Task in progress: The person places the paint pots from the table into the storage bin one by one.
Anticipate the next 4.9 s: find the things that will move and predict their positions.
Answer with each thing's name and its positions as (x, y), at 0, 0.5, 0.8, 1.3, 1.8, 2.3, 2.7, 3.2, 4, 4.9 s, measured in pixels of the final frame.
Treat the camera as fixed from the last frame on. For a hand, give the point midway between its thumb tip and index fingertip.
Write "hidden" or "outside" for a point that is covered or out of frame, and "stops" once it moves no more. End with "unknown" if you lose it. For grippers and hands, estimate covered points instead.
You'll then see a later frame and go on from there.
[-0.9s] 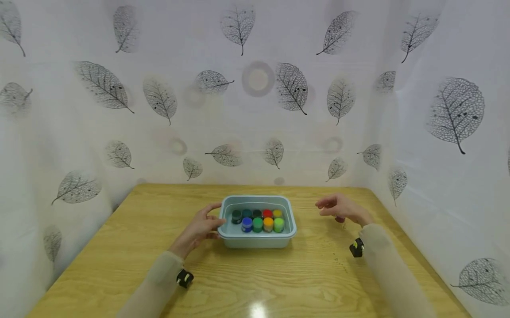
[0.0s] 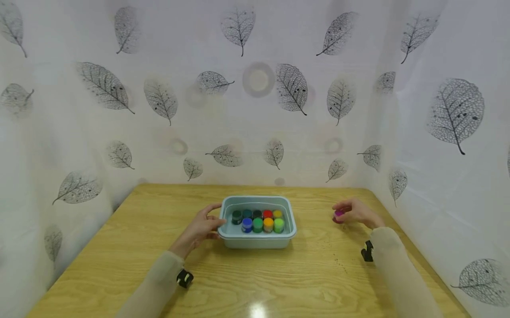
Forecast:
magenta paint pot: (339, 216) (336, 217) (331, 215) (317, 209) (306, 204) (294, 202) (282, 206) (270, 210) (248, 220) (238, 226)
right hand: (336, 215) (333, 216) (328, 215) (313, 208) (303, 204) (291, 202) (279, 205) (266, 210) (244, 220) (234, 226)

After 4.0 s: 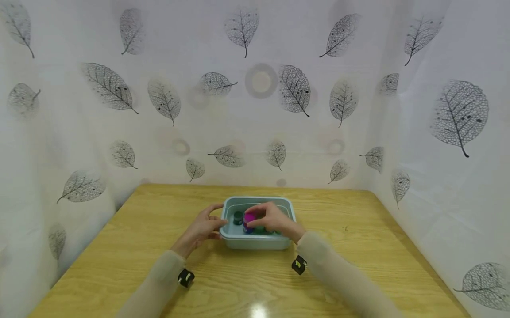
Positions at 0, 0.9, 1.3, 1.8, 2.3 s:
magenta paint pot: (249, 221) (240, 226) stops
right hand: (246, 220) (236, 226) stops

